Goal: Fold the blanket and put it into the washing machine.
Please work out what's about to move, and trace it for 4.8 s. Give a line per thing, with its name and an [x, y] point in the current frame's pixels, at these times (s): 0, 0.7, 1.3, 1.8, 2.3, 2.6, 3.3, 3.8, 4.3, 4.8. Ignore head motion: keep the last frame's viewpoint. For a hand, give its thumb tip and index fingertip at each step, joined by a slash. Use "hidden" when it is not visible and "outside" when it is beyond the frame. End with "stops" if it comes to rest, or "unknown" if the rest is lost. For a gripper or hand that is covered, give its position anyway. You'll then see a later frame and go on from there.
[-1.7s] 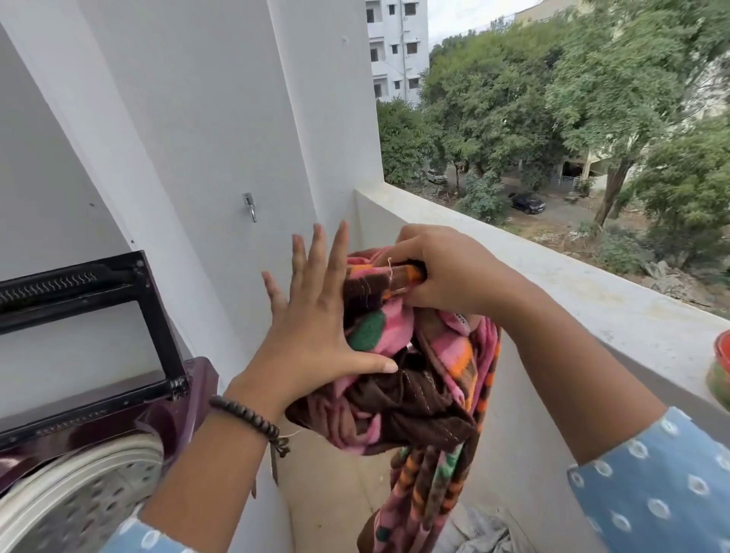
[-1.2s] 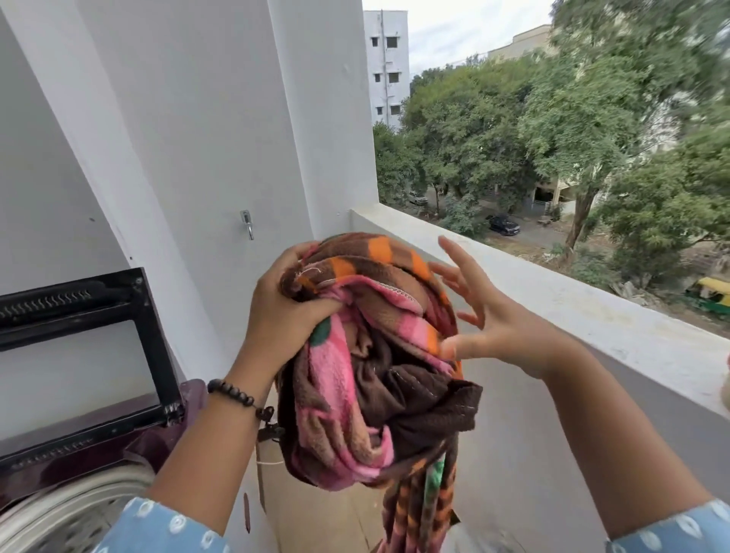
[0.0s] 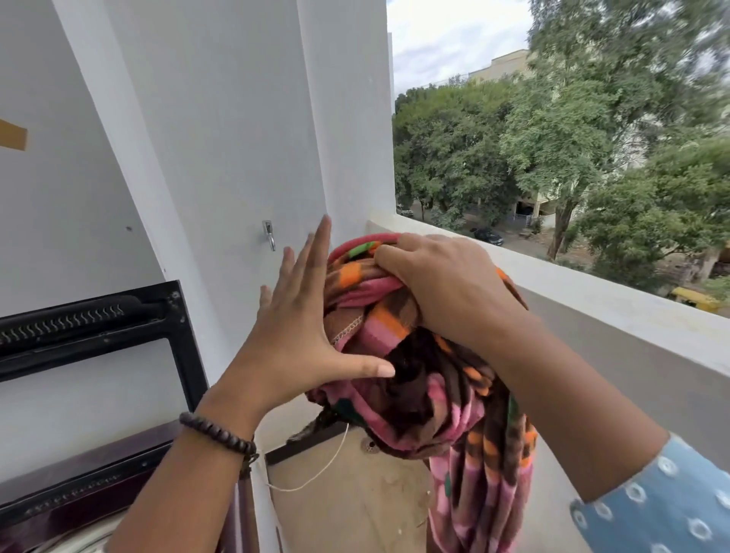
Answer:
brown, pink and orange patterned blanket: [416, 359] [365, 326] [371, 346] [422, 317] [463, 286] [492, 291] [553, 384] [500, 356] [471, 363] [447, 336]
left hand: [399, 376]/[329, 214] [307, 278]/[287, 257] [296, 289]/[282, 267] [322, 280]/[306, 263] [369, 264]/[347, 260] [445, 308]/[411, 291] [497, 345]/[446, 273] [417, 301]/[378, 265] [418, 318]/[393, 266] [351, 297]/[329, 288]
right hand: [399, 287]/[385, 269] [430, 367]/[451, 282] [485, 376]/[470, 350] [547, 313]/[524, 266] [565, 375]/[545, 279] [543, 318]/[548, 272] [521, 315]/[485, 239] [554, 338]/[510, 280] [569, 326]/[555, 313] [585, 344]/[525, 294]

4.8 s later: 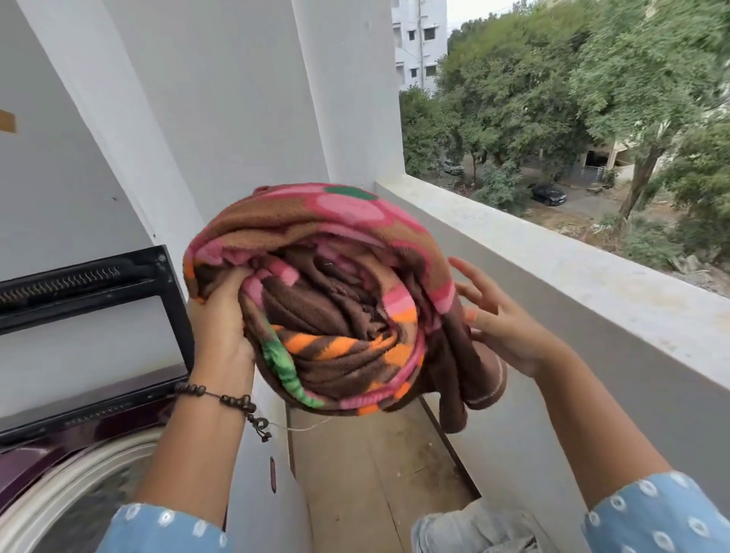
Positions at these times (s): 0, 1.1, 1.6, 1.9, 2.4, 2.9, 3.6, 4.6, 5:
brown, pink and orange patterned blanket: [331, 302] [150, 379] outside [30, 483] [102, 521] [136, 523] [144, 521] stops
left hand: [253, 264]/[233, 255] [64, 387]/[43, 367] outside outside [52, 502]/[38, 499] [99, 500]/[86, 511] [86, 488]/[76, 476] [106, 470]/[78, 435] [176, 448]/[155, 407]
right hand: [458, 314]/[444, 262] [241, 363]/[244, 344] [69, 426]/[89, 402] [88, 460]/[105, 438] [125, 498]/[155, 493] [139, 488]/[167, 473] [103, 493]/[121, 461] [122, 467]/[134, 420] [186, 443]/[199, 400]

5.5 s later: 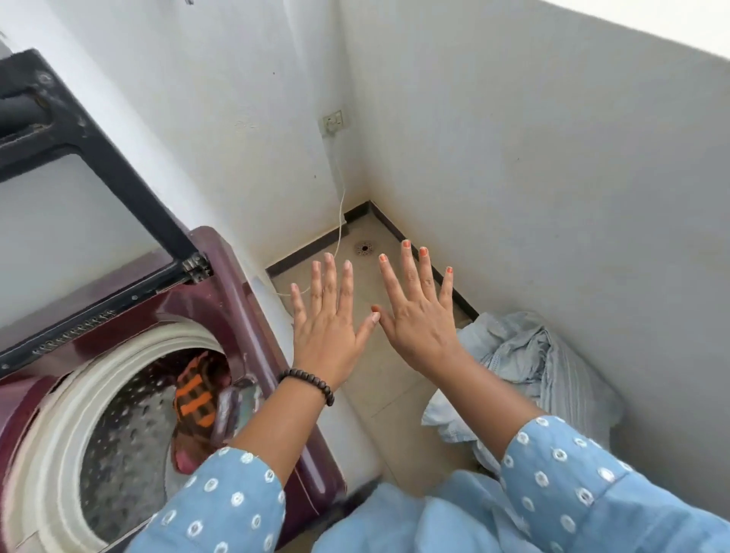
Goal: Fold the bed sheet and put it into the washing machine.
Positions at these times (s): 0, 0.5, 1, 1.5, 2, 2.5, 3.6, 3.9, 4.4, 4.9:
pale blue-grey bed sheet: [536, 376] [536, 376] [536, 376] [536, 376] [519, 377] [531, 365] [662, 326] [647, 306] [661, 341] outside
left hand: [375, 309]/[342, 259] [512, 333]/[492, 284] [541, 372]/[532, 335] [524, 372]/[518, 338] [517, 360]/[502, 331] [513, 358]/[508, 317] [533, 314]/[518, 316] [586, 196]/[548, 216] [654, 215]/[651, 174] [561, 300]/[556, 275]
right hand: [377, 305]/[387, 257] [498, 327]/[519, 292] [541, 370]/[560, 345] [526, 364]/[536, 342] [541, 361]/[542, 345] [535, 351]/[534, 356] outside [712, 233]/[705, 252] [605, 243]/[600, 201] outside

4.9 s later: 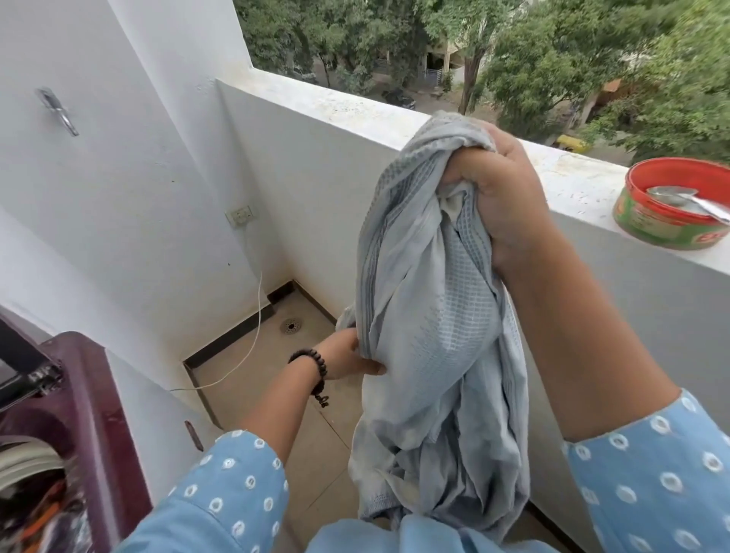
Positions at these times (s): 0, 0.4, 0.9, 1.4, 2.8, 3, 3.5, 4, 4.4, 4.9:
pale blue-grey bed sheet: [439, 336] [421, 338] [390, 362] [422, 320] [406, 368] [420, 335] [402, 385] [405, 354] [402, 330] [402, 370]
left hand: [383, 366]/[385, 343] [323, 284]/[325, 285] [385, 187]/[383, 197] [387, 381]/[394, 353] [365, 347]/[360, 321] [339, 348]/[334, 351] [362, 214]/[339, 221] [401, 286]/[401, 269] [356, 269]/[365, 270] [355, 213]/[356, 213]
right hand: [437, 183]/[426, 159] [460, 206]/[444, 177] [360, 276]/[369, 193] [420, 146]/[408, 148] [407, 216]/[403, 236] [452, 158]/[467, 178] [360, 283]/[362, 204] [381, 155]/[399, 196] [410, 144]/[410, 174] [349, 249]/[349, 257]

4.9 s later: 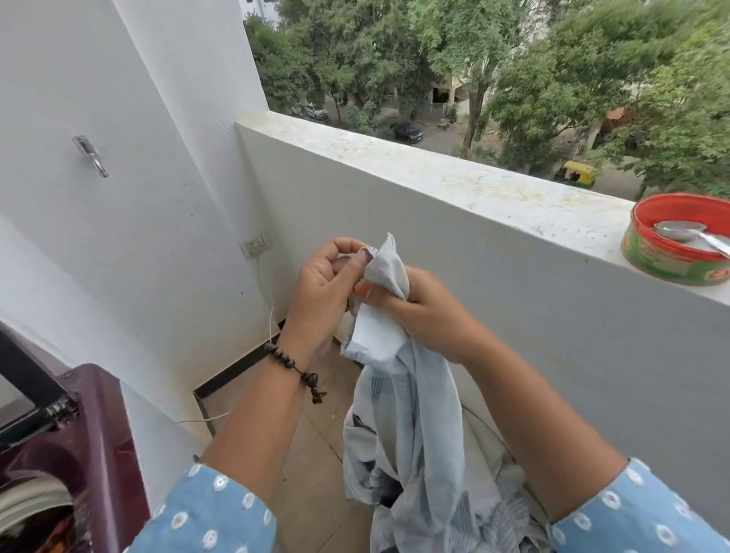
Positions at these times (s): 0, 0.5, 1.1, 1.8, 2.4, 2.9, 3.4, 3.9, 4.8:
pale blue-grey bed sheet: [413, 410] [420, 377] [431, 339] [424, 358] [413, 338] [355, 355] [366, 343] [360, 330] [364, 345]
left hand: [365, 253]/[366, 253] [409, 319]/[396, 303] [330, 280]/[342, 297] [400, 264]/[386, 257] [311, 305]/[323, 324] [380, 217]/[365, 222] [333, 331]/[321, 344] [252, 223]/[265, 232] [349, 348]/[348, 350]
right hand: [359, 287]/[359, 295] [393, 210]/[402, 229] [479, 158]/[468, 154] [389, 242]/[385, 239] [423, 209]/[415, 205] [338, 270]/[341, 239] [345, 212]/[336, 207] [440, 183]/[443, 175] [363, 201]/[357, 194]

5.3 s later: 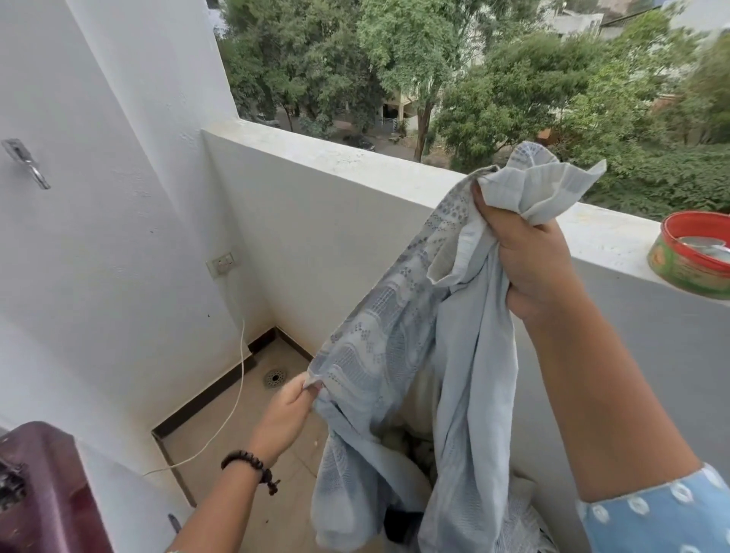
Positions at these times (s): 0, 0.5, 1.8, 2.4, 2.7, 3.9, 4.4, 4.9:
pale blue-grey bed sheet: [428, 359] [393, 390] [382, 382] [431, 356] [420, 338] [436, 411] [449, 395] [483, 412]
left hand: [319, 377]/[335, 387] [386, 249]/[396, 244] [379, 273]/[388, 255] [339, 344]/[328, 341] [279, 266]/[295, 272] [412, 266]/[400, 248] [397, 238]/[396, 225] [429, 312]/[301, 218]
right hand: [473, 188]/[478, 186] [377, 285]/[371, 266] [374, 280]/[366, 256] [472, 200]/[487, 184] [482, 205]/[495, 187] [435, 302]/[459, 217] [397, 367]/[397, 337] [454, 353]/[472, 349]

